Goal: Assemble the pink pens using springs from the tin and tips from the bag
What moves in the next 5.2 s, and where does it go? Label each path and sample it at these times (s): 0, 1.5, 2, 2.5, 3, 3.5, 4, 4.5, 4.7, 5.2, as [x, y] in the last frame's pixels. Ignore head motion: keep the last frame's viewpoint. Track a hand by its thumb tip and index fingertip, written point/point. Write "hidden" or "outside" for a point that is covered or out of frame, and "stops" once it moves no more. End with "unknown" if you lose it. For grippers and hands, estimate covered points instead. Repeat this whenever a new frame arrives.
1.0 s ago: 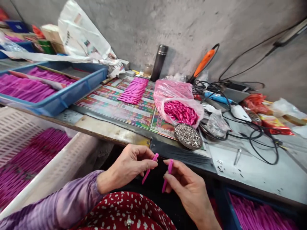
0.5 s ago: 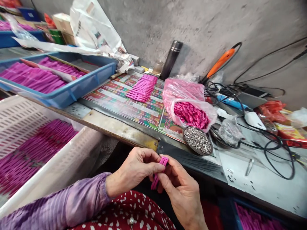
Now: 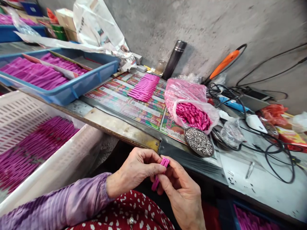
pink pen body half: [159, 172] [178, 123] [174, 139] [174, 141] [179, 133] [183, 121] [175, 140] [175, 140] [181, 129] [174, 140]
pink pen body half: [162, 174] [181, 125] [176, 141] [176, 143] [181, 134] [186, 123] [177, 141] [178, 141] [183, 131] [176, 141]
left hand: [171, 168]/[163, 170] [202, 117]/[183, 121] [191, 138]/[179, 140] [186, 141]/[180, 142] [193, 134]/[183, 135] [206, 118]/[190, 122] [189, 141]/[180, 142] [190, 140]/[182, 140] [198, 127]/[188, 130] [193, 137]/[182, 137]
right hand: [159, 171]/[157, 159] [176, 121]/[174, 118] [172, 140]/[173, 129] [172, 143]/[176, 130] [176, 136]/[178, 124] [181, 121]/[181, 113] [173, 143]/[175, 130] [174, 141]/[175, 130] [179, 129]/[178, 120] [184, 130]/[180, 123]

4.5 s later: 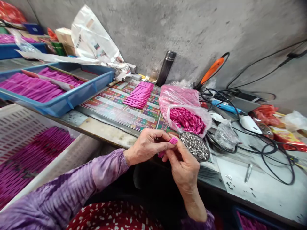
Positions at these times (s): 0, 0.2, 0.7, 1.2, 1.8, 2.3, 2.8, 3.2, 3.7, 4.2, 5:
pink pen body half: [168, 145] [172, 135] [166, 146] [169, 150] [160, 148] [155, 147] [155, 150] [157, 156] [156, 170] [152, 172] [147, 175]
pink pen body half: [170, 146] [174, 136] [168, 147] [170, 152] [160, 149] [155, 148] [155, 151] [157, 157] [156, 171] [152, 174] [148, 176]
shiny pink pen tip: hidden hidden hidden hidden hidden hidden hidden [194, 143] [176, 171] [170, 171] [164, 173]
left hand: [180, 145]/[175, 146] [187, 132]/[178, 135] [182, 142]/[173, 142] [174, 157]/[173, 155] [163, 150]/[165, 151] [156, 148]/[160, 149] [156, 151]/[159, 152] [158, 158]/[162, 158] [156, 171]/[162, 171] [151, 174]/[157, 174] [148, 175]/[152, 176]
right hand: [168, 147]/[167, 135] [170, 134]/[170, 126] [175, 136]/[171, 128] [172, 149]/[171, 150] [177, 140]/[175, 142] [187, 123]/[187, 124] [192, 125]/[190, 127] [187, 143]/[187, 141] [168, 171]/[170, 168] [166, 172]/[166, 167] [161, 174]/[160, 170]

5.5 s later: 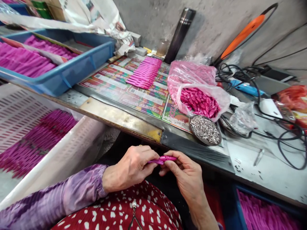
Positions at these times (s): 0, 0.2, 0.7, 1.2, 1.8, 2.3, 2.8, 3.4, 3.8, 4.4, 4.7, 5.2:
pink pen body half: [154, 162] [155, 165] [148, 168] [146, 172] [147, 170] [157, 158] [153, 150] [154, 153] [155, 155] [159, 161] [160, 161] [160, 157]
pink pen body half: [155, 163] [156, 167] [148, 170] [147, 173] [148, 171] [157, 159] [154, 152] [154, 154] [155, 157] [159, 163] [160, 162] [160, 158]
shiny pink pen tip: [168, 158] [165, 163] [158, 168] [156, 172] [156, 171] [165, 160] [163, 151] [164, 153] [164, 156] [163, 161] [162, 161] [164, 157]
left hand: [155, 162]/[160, 163] [155, 164]/[158, 166] [150, 170]/[153, 168] [149, 172]/[150, 171] [150, 171]/[151, 171] [155, 158]/[159, 159] [156, 148]/[158, 151] [155, 153]/[158, 155] [155, 155]/[158, 158] [158, 159]/[157, 163] [157, 160]/[154, 166] [154, 160]/[155, 168]
right hand: [164, 159]/[163, 156] [160, 163]/[159, 162] [156, 169]/[154, 166] [154, 174]/[152, 171] [153, 174]/[151, 170] [198, 148]/[195, 145] [202, 140]/[203, 137] [207, 140]/[203, 143] [200, 146]/[198, 148] [166, 158]/[165, 161] [167, 159]/[164, 163] [166, 167]/[160, 161]

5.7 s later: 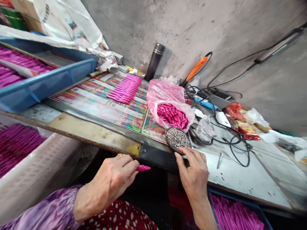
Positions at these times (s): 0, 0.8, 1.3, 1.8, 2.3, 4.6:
pink pen body half: [138, 168] [135, 169] [133, 170] [134, 174] [137, 176] [121, 102]
pink pen body half: [138, 169] [135, 170] [133, 170] [134, 175] [137, 176] [121, 104]
shiny pink pen tip: [144, 168] [142, 169] [142, 169] [141, 174] [138, 175] [127, 104]
left hand: [136, 167]/[138, 169] [133, 167]/[136, 169] [133, 169]/[136, 171] [134, 175]/[138, 176] [135, 174]/[134, 178] [119, 102]/[122, 104]
right hand: [178, 152]/[178, 149] [177, 149]/[176, 149] [178, 149]/[177, 151] [150, 171]/[148, 176] [143, 174]/[138, 177] unknown

